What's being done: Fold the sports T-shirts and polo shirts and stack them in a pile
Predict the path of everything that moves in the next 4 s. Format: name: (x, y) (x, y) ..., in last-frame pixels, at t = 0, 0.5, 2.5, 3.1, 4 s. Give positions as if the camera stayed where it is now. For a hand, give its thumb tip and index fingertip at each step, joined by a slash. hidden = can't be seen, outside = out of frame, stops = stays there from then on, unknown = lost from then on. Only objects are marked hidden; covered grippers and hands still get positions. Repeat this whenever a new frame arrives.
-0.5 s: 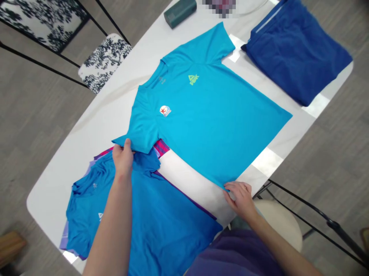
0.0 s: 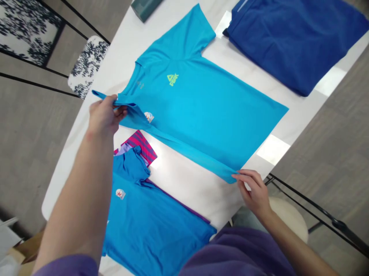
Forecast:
turquoise T-shirt with green logo and white back print: (199, 103) (204, 101) (197, 111) (185, 98) (213, 82)
right hand: (239, 181)/(233, 177) (248, 161)/(243, 151) (151, 59)/(157, 58) (177, 141)/(162, 125) (290, 105)/(296, 79)

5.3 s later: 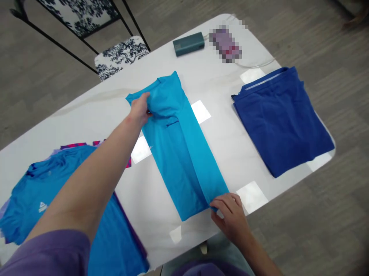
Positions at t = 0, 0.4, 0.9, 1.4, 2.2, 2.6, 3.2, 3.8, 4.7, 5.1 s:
turquoise T-shirt with green logo and white back print: (179, 142) (174, 144) (173, 146) (173, 146) (172, 161) (179, 197) (158, 184) (179, 157) outside outside
left hand: (149, 93)/(148, 98) (140, 103)/(136, 104) (170, 101)/(170, 91) (178, 98)/(170, 83) (181, 268)/outside unknown
right hand: (216, 210)/(208, 206) (209, 209)/(205, 209) (205, 189)/(198, 176) (198, 189)/(201, 170) (227, 211)/(230, 209) outside (173, 161)/(190, 139) (181, 126)/(188, 116) unknown

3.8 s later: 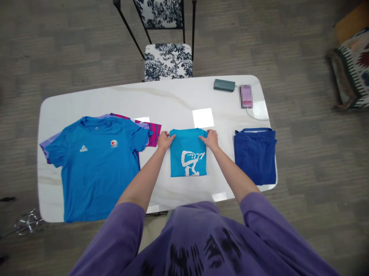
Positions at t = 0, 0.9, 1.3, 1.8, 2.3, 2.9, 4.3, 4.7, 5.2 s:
turquoise T-shirt with green logo and white back print: (189, 153) (206, 193) (273, 219) (259, 161) stops
blue T-shirt with white logo: (98, 169) (98, 169) (98, 169) (98, 169) (98, 169) (101, 173) (98, 178) (95, 179) (147, 170)
left hand: (175, 137)/(168, 134) (183, 250)/(182, 231) (295, 229)/(279, 213) (217, 178)/(210, 175) (155, 242)/(152, 243) (125, 223)/(126, 220) (123, 230)/(126, 231) (120, 239)/(120, 242) (188, 222)/(188, 223)
right hand: (201, 138)/(207, 133) (247, 246)/(246, 231) outside/(349, 216) (283, 169)/(285, 157) (246, 179)/(243, 170) (151, 220)/(155, 215) (134, 136)/(139, 136) (141, 133)/(140, 131) (189, 130)/(188, 130)

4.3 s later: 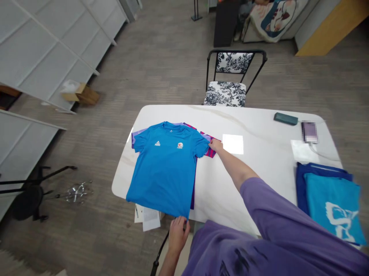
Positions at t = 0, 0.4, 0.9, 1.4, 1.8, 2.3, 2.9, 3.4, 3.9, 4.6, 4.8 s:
blue T-shirt with white logo: (164, 169) (167, 168) (208, 175) (242, 180) (241, 159) (241, 159) (241, 159) (241, 159) (241, 159) (242, 167) (243, 166)
left hand: (187, 222)/(188, 225) (190, 229)/(189, 232) (258, 240)/(257, 241) (283, 207)/(277, 201) (240, 143)/(234, 136) (239, 128)/(231, 122) (234, 166)/(231, 155) (227, 193)/(221, 178) (219, 177)/(211, 169) (204, 136)/(201, 136) (200, 131)/(197, 131)
right hand: (208, 142)/(210, 143) (217, 141)/(216, 139) (257, 149)/(254, 148) (298, 156)/(298, 150) (256, 148)/(258, 140) (252, 133)/(257, 125) (267, 173)/(274, 164) (267, 204)/(275, 192) (262, 206)/(267, 198) (206, 199)/(206, 198) (207, 200)/(206, 200)

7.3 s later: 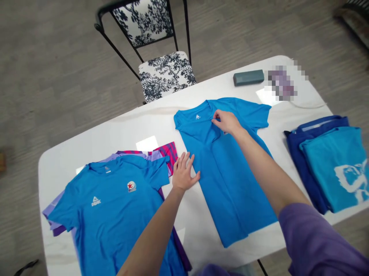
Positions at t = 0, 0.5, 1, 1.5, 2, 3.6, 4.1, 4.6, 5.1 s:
blue T-shirt with white logo: (234, 165) (230, 162) (229, 161) (230, 160) (232, 160) (240, 166) (217, 166) (216, 169) (223, 171)
left hand: (199, 171)/(195, 154) (198, 171)/(194, 154) (198, 171)/(194, 155) (200, 172)/(195, 155) (203, 175)/(197, 157) (254, 98)/(252, 103) (206, 125)/(201, 127) (216, 153)/(208, 143) (234, 196)/(231, 178)
right hand: (213, 120)/(216, 119) (198, 118)/(203, 115) (192, 116)/(196, 113) (224, 135)/(224, 136) (233, 244)/(236, 226) (307, 238)/(304, 237) (267, 241)/(260, 232) (263, 242)/(260, 235) (217, 148)/(221, 141)

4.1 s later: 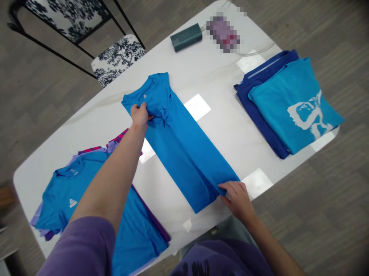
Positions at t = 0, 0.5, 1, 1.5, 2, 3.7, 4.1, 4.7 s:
blue T-shirt with white logo: (179, 142) (180, 145) (180, 143) (180, 143) (180, 143) (186, 205) (161, 176) (175, 143)
left hand: (144, 101)/(144, 104) (152, 124)/(140, 116) (187, 163)/(180, 147) (186, 164)/(178, 147) (187, 166)/(178, 148) outside (84, 243)/(90, 229) (161, 174)/(157, 176)
right hand: (224, 196)/(216, 189) (216, 197)/(213, 192) (150, 119)/(157, 111) (140, 116)/(137, 108) (137, 112)/(134, 98) outside (180, 211)/(191, 185) (196, 156)/(202, 153)

